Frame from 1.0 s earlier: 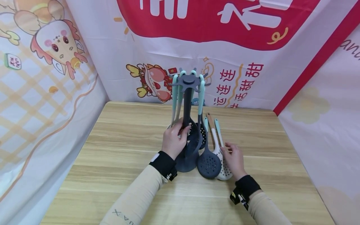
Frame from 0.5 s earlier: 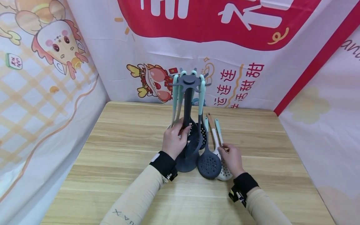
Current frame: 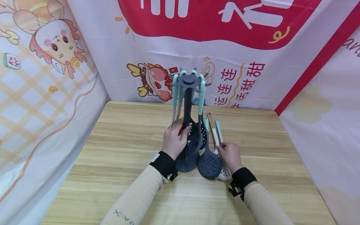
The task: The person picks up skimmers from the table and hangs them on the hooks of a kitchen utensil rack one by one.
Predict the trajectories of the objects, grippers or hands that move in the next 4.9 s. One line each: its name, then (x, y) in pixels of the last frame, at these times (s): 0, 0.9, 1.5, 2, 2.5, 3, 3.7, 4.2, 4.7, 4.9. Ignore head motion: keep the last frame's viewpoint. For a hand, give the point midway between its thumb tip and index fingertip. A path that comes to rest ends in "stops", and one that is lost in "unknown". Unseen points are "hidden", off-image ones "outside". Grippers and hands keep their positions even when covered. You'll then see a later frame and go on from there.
white skimmer with wooden handle: (215, 140) (216, 138) (217, 138) (220, 139) (223, 136) (228, 131) (236, 124) (239, 125) stops
right hand: (215, 146) (214, 148) (215, 147) (216, 146) (219, 142) (223, 139) (229, 132) (232, 132) stops

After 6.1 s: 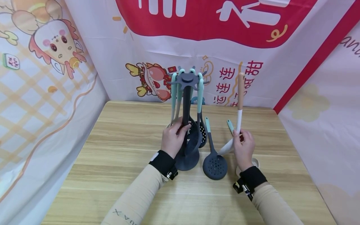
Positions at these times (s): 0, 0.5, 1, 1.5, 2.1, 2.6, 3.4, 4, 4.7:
white skimmer with wooden handle: (238, 124) (237, 124) (235, 126) (231, 128) (227, 128) (224, 130) (222, 132) (220, 133) (213, 133)
dark gray utensil rack: (186, 114) (186, 114) (186, 114) (186, 114) (187, 113) (190, 114) (193, 114) stops
right hand: (232, 131) (231, 131) (228, 134) (224, 137) (220, 137) (218, 140) (217, 141) (214, 143) (208, 143)

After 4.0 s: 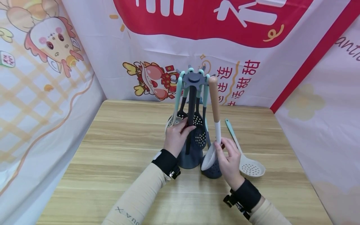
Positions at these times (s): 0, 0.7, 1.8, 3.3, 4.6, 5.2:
white skimmer with wooden handle: (218, 132) (211, 132) (208, 130) stops
beige skimmer with mint handle: (237, 144) (237, 144) (237, 144) (234, 140) (234, 143) (231, 140)
right hand: (212, 142) (206, 142) (208, 136) (230, 145) (234, 150) (231, 147)

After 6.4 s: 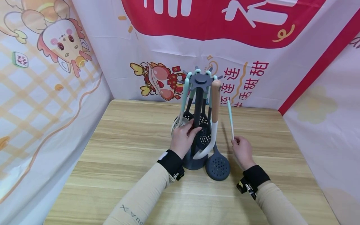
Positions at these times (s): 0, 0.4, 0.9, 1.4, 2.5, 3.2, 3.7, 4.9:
beige skimmer with mint handle: (233, 134) (232, 133) (229, 130) (229, 129) (226, 129) (233, 127) (236, 128) (225, 130)
right hand: (230, 138) (228, 139) (226, 138) (227, 136) (223, 136) (228, 135) (230, 134) (220, 140)

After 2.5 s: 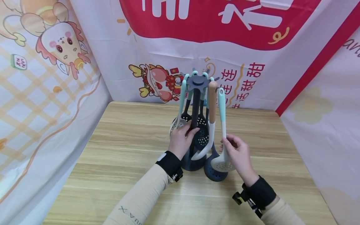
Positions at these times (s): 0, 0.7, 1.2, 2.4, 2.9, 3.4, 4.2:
beige skimmer with mint handle: (224, 129) (231, 128) (234, 128) (223, 131) (212, 134) (209, 135) (208, 135)
right hand: (220, 137) (225, 135) (227, 134) (217, 140) (209, 145) (205, 146) (204, 146)

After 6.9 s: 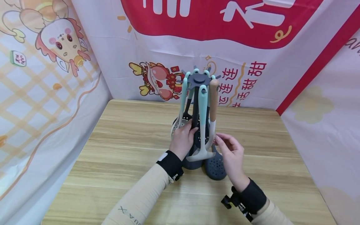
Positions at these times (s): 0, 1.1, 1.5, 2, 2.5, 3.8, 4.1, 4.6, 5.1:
right hand: (214, 135) (215, 138) (215, 140) (215, 142) (214, 142) (213, 143) (211, 143) stops

